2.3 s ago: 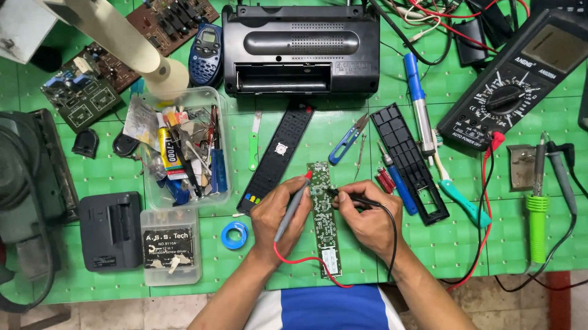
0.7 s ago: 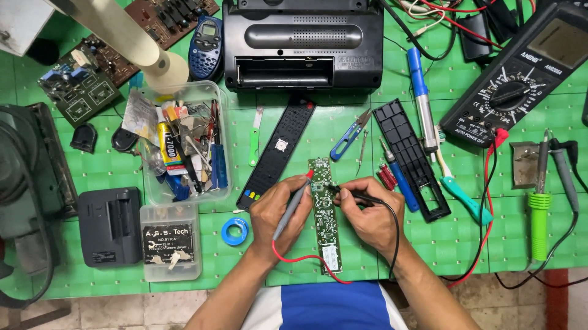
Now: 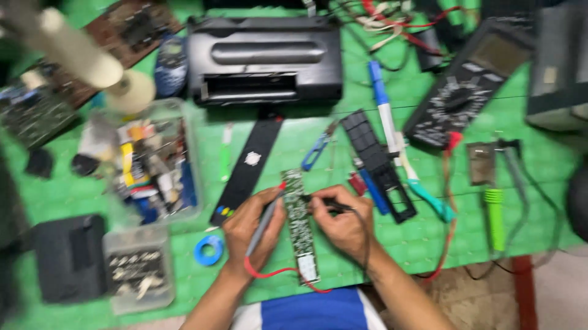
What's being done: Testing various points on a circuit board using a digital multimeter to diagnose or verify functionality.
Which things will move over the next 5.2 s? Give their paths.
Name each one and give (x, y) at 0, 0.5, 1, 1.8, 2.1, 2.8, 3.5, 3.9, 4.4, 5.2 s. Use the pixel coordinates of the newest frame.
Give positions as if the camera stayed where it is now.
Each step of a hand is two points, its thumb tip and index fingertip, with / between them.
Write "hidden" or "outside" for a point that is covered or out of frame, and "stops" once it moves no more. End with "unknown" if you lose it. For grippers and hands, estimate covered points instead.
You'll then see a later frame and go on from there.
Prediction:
grey multimeter probe with red tip and lead: (264, 221) (266, 221) (264, 220) (263, 223) (251, 259) (240, 279) (242, 276) (245, 275) (249, 308) (254, 305)
black multimeter probe with black lead: (332, 204) (329, 205) (344, 228) (340, 268) (342, 274) (319, 274) (316, 166) (342, 171) (354, 229) (348, 237)
long green circuit board: (300, 226) (300, 226) (300, 226) (300, 226) (298, 229) (295, 227) (290, 208) stops
blue thread snips: (318, 148) (318, 148) (318, 148) (318, 148) (318, 148) (318, 148) (325, 141) (349, 141) (345, 152) (345, 152)
left hand: (279, 200)/(280, 194) (282, 201)/(279, 194) (279, 201)/(279, 196) (276, 205)/(277, 201) (270, 234)/(266, 225) (259, 257)/(255, 252) (262, 254)/(258, 249) (264, 255)/(260, 248) (273, 291)/(272, 285) (277, 285)/(275, 284)
right hand: (316, 199)/(314, 195) (315, 200)/(315, 196) (326, 229)/(323, 223) (326, 271)/(323, 267) (330, 273)/(322, 270) (301, 286)/(302, 268) (302, 166)/(304, 156) (332, 169)/(330, 161) (350, 231)/(351, 215) (337, 233)/(334, 227)

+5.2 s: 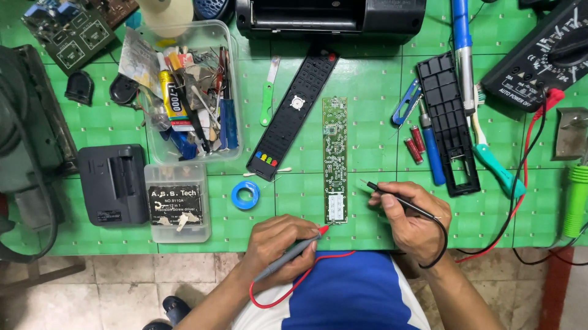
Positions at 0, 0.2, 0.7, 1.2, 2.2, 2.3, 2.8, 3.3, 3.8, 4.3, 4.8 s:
grey multimeter probe with red tip and lead: (290, 255) (290, 254) (291, 254) (290, 254) (294, 253) (300, 249) (296, 248) (290, 255) (289, 256) (289, 258) (302, 249)
black multimeter probe with black lead: (398, 199) (395, 194) (388, 146) (375, 146) (374, 146) stops
right hand: (386, 194)/(382, 186) (383, 191)/(379, 183) (373, 142)/(376, 136) (357, 138)/(359, 138) stops

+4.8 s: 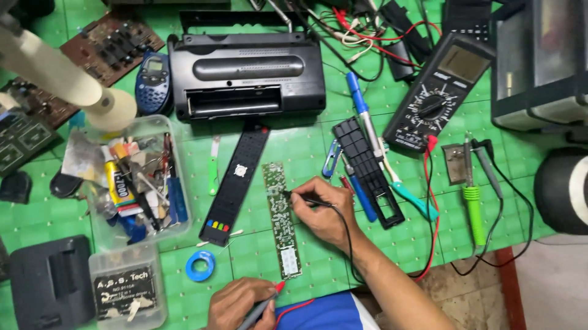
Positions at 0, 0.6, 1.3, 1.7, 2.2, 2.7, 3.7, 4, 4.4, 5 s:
grey multimeter probe with red tip and lead: (259, 309) (258, 308) (251, 318) stops

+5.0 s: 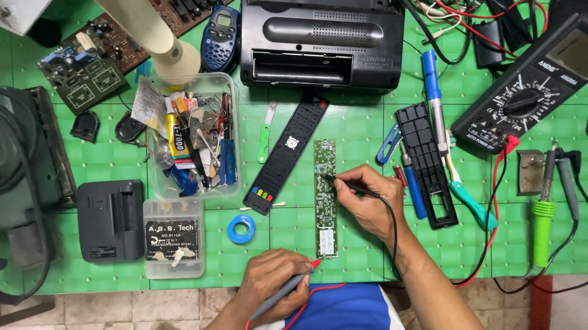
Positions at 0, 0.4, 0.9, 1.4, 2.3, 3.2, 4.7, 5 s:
right hand: (338, 183)/(339, 180) (342, 181)/(343, 179) (344, 177)/(346, 174) (341, 170)/(343, 168) stops

